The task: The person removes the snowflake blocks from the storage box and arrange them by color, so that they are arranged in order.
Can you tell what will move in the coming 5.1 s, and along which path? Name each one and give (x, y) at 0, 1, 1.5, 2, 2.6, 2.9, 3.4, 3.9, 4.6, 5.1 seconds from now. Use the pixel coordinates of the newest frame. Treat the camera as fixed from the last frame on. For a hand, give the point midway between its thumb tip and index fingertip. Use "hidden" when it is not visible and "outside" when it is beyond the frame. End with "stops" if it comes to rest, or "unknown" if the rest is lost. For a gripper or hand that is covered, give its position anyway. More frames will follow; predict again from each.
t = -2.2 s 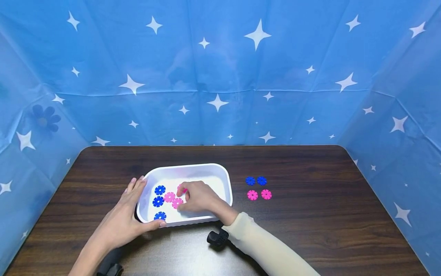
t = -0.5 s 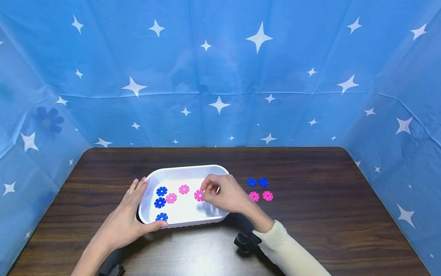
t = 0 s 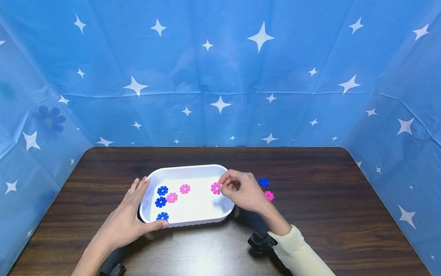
pink snowflake block: (216, 188) (259, 185) (274, 190) (281, 196) stops
right hand: (217, 183) (255, 182) (269, 187) (277, 190) (273, 183) (264, 180) (246, 174) (222, 173) (190, 183) (182, 188)

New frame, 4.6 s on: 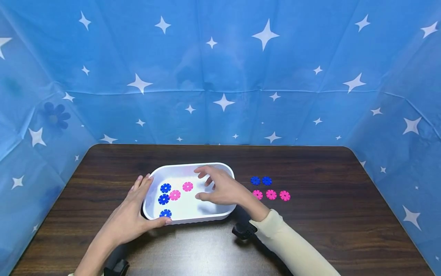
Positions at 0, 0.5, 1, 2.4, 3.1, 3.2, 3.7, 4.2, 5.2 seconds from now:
pink snowflake block: (187, 186) (188, 186) (190, 195) (193, 196) (209, 190) (213, 188) (233, 182) (260, 181) (295, 193)
right hand: (193, 181) (185, 186) (186, 190) (195, 190) (212, 184) (214, 182) (233, 178) (256, 178) (289, 188)

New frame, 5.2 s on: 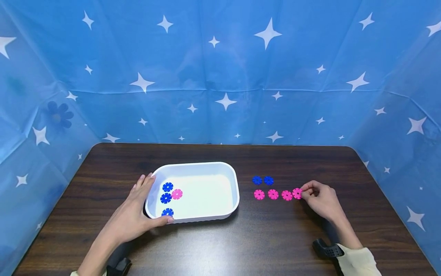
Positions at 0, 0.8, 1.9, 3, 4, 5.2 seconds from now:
right hand: (291, 188) (294, 186) (258, 176) (208, 171) (177, 187) (180, 196)

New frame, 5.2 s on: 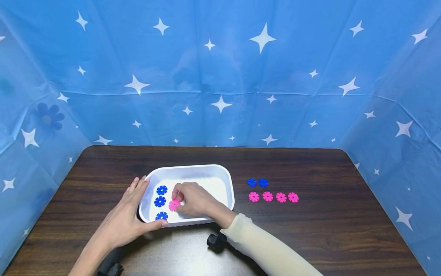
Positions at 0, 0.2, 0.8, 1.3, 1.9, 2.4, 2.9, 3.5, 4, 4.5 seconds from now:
pink snowflake block: (174, 205) (175, 207) (183, 205) (194, 198) (220, 191) (245, 188) (271, 187) (292, 190) (306, 196) (307, 197)
right hand: (175, 199) (177, 200) (185, 197) (196, 192) (219, 186) (241, 183) (265, 182) (286, 186) (297, 190) (299, 192)

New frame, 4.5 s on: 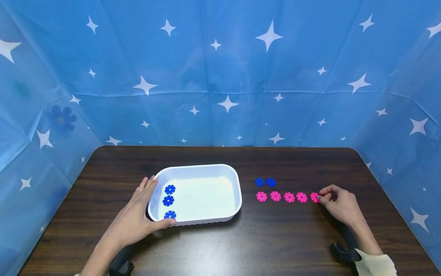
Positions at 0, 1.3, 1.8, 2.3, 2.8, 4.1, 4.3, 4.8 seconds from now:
blue snowflake block: (170, 215) (170, 215) (170, 215) (170, 215) (170, 215) (170, 215) (172, 214) (178, 210)
right hand: (308, 192) (267, 177) (239, 175) (212, 179) (192, 188) (170, 210) (172, 209) (180, 202)

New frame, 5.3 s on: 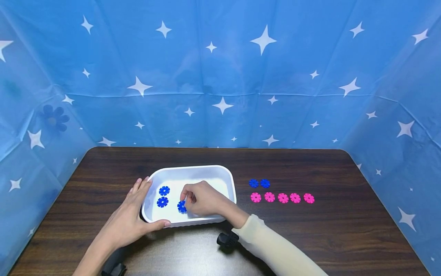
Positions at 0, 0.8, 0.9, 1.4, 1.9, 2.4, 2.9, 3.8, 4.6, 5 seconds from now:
blue snowflake block: (183, 206) (204, 196) (207, 193) (225, 184) (248, 179) (269, 179) (279, 182) hidden hidden (279, 183)
right hand: (184, 197) (204, 189) (208, 188) (224, 179) (243, 174) (264, 174) (273, 177) (265, 176) (230, 172) (207, 180)

